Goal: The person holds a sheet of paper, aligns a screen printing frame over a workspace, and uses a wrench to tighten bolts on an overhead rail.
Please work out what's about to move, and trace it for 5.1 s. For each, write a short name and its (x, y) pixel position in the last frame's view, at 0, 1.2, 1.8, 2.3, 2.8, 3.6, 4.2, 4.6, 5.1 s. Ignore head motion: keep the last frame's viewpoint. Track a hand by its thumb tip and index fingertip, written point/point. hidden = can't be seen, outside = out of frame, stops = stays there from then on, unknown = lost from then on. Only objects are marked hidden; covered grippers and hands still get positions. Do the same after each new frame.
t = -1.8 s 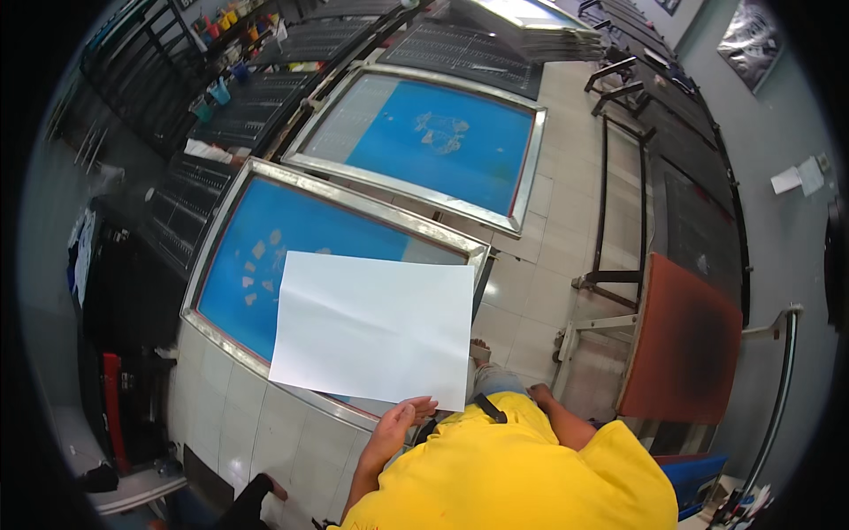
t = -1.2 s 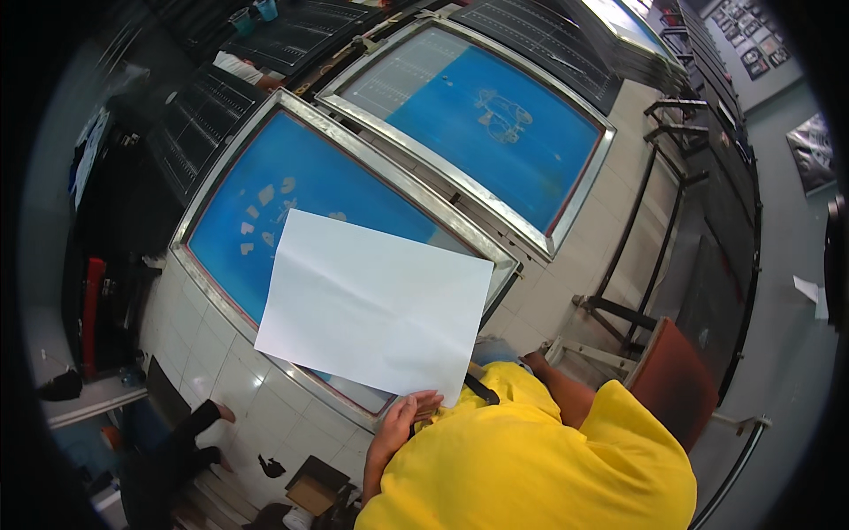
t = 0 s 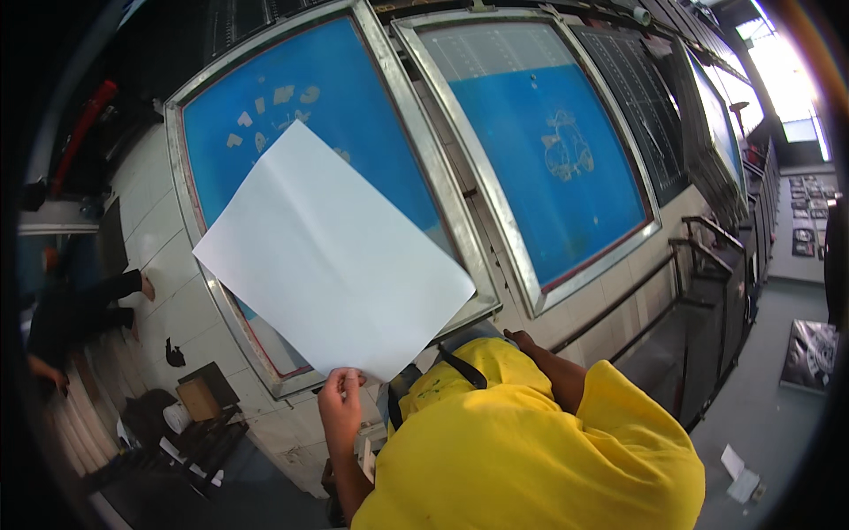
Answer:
blue printing screen with scooter design: (541, 143) (541, 143) (537, 138) (519, 141) stops
left hand: (351, 371)/(355, 375) (432, 349)/(423, 343) (475, 241)/(449, 231) (442, 218)/(433, 218) stops
right hand: (501, 331)/(506, 345) (647, 242)/(638, 247) (631, 166)/(625, 155) (616, 151)/(606, 151) (617, 147)/(608, 153) (619, 147)/(613, 156) stops

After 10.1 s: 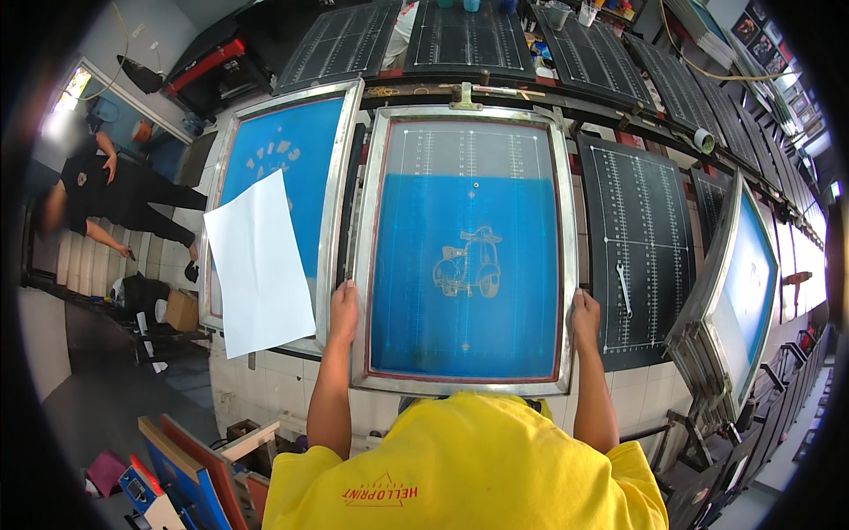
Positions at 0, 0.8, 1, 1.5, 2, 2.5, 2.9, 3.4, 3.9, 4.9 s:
silver wrench: (624, 290) (623, 289) (623, 291) (631, 265) (513, 128) (412, 97) (398, 103) (395, 105) (441, 120) (416, 99)
left hand: (348, 282)/(355, 281) (347, 289)/(355, 288) (350, 290)/(354, 287) (367, 212)/(358, 204) (380, 116)/(374, 112) (377, 114)/(380, 117) (378, 113)/(379, 116) (379, 114)/(382, 116) (387, 114)/(390, 119) (387, 114)/(388, 118)
right hand: (578, 290)/(571, 301) (617, 303)/(626, 296) (622, 301)/(630, 297) (626, 266)/(632, 269) (518, 138)/(515, 134) (422, 100)/(419, 101) (405, 102)/(405, 103) (401, 107)/(402, 105) (453, 127)/(446, 121) (432, 105)/(427, 103)

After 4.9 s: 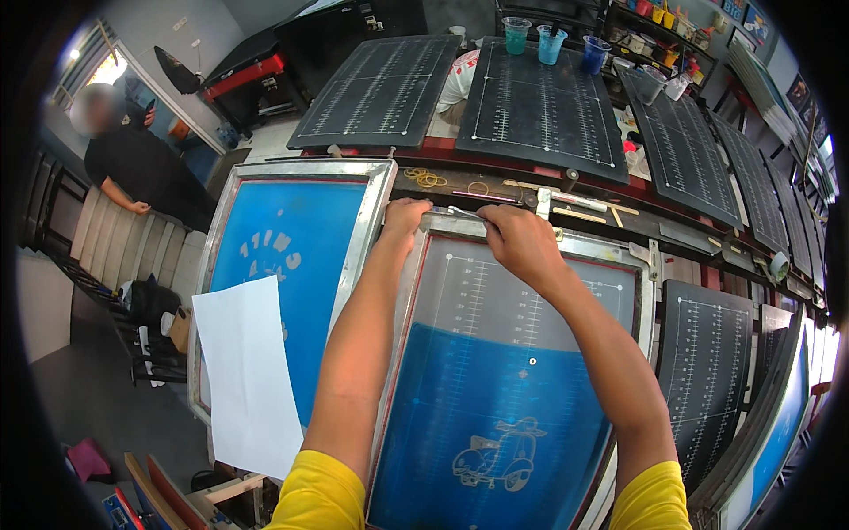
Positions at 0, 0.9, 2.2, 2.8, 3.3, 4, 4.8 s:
silver wrench: (471, 215) (467, 197) (438, 197) (436, 198) (436, 198) (449, 207) (442, 207)
right hand: (494, 226)/(486, 217) (471, 207)/(469, 197) (441, 208)/(437, 200) (440, 211)/(439, 207) (438, 210)/(440, 208) (464, 210)/(455, 207) (457, 207)/(451, 206)

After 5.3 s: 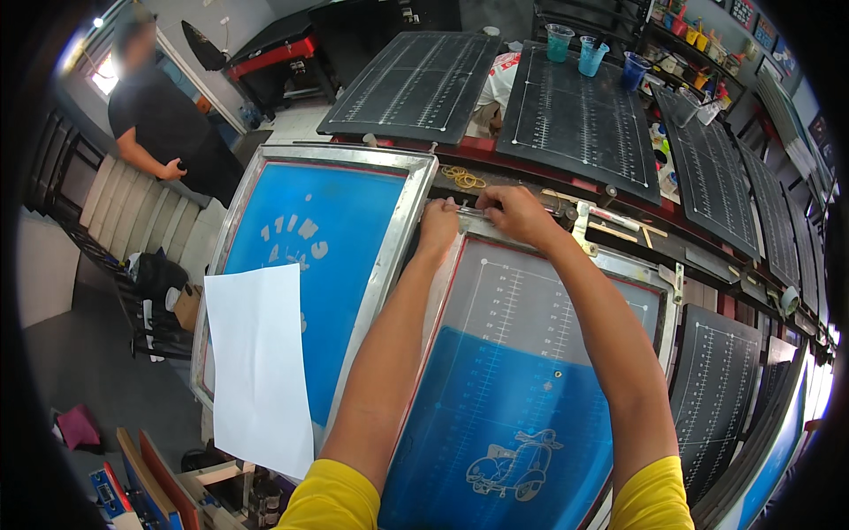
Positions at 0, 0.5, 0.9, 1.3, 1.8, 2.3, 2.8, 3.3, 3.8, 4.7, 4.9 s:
blue printing screen with scooter design: (520, 399) (521, 399) (521, 400) (521, 404) (525, 403) (523, 405) (537, 406) (533, 403) (537, 406) stops
silver wrench: (478, 212) (478, 209) (469, 210) (477, 192) (596, 248) (674, 295) (672, 295) (671, 297) (688, 327) (679, 305) (680, 301)
left hand: (449, 198)/(456, 206) (452, 202)/(459, 207) (468, 221)/(460, 209) (462, 209)/(456, 214) (454, 197)/(446, 202) (456, 201)/(452, 194) (645, 295)/(666, 271) (659, 285)/(659, 269) (666, 283)/(655, 271) stops
right hand: (489, 212)/(482, 203) (492, 201)/(494, 199) (486, 204)/(496, 199) (489, 186)/(497, 185) (693, 272)/(685, 268) (668, 296)/(675, 281) (666, 295)/(672, 281) (664, 295)/(672, 281) (718, 302)/(708, 300) (709, 308)/(700, 299) (710, 298)/(700, 290)

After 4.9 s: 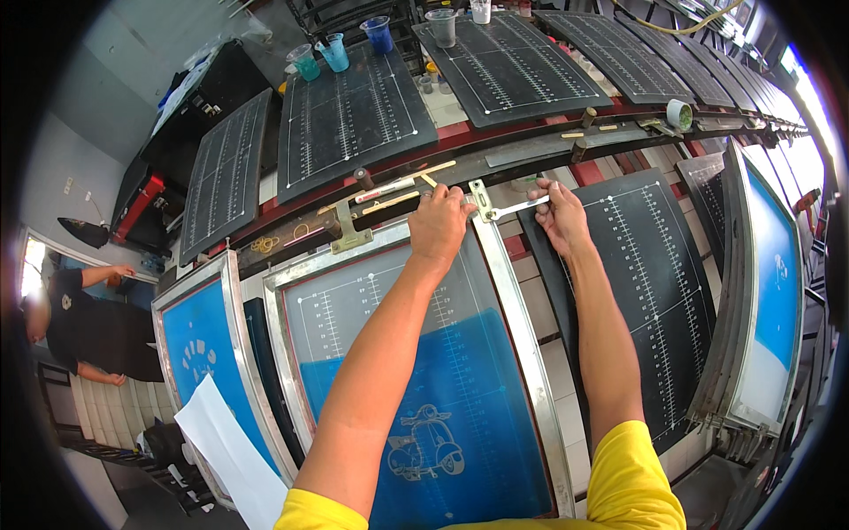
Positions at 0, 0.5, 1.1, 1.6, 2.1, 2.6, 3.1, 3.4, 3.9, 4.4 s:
silver wrench: (520, 207) (517, 201) (516, 203) (520, 212) (519, 233) (508, 243) (506, 243) (498, 244) (529, 233) (512, 225)
left hand: (475, 205)/(457, 206) (474, 224)/(459, 199) (467, 220)/(453, 205) stops
right hand: (553, 182)/(537, 182) (533, 173)/(530, 186) (534, 178)/(537, 184) (543, 199)/(551, 209) (540, 251)/(544, 251) (520, 272)/(524, 268) (517, 259)/(513, 269) (497, 260)/(498, 271) (544, 252)/(535, 259) (533, 229)/(532, 243)

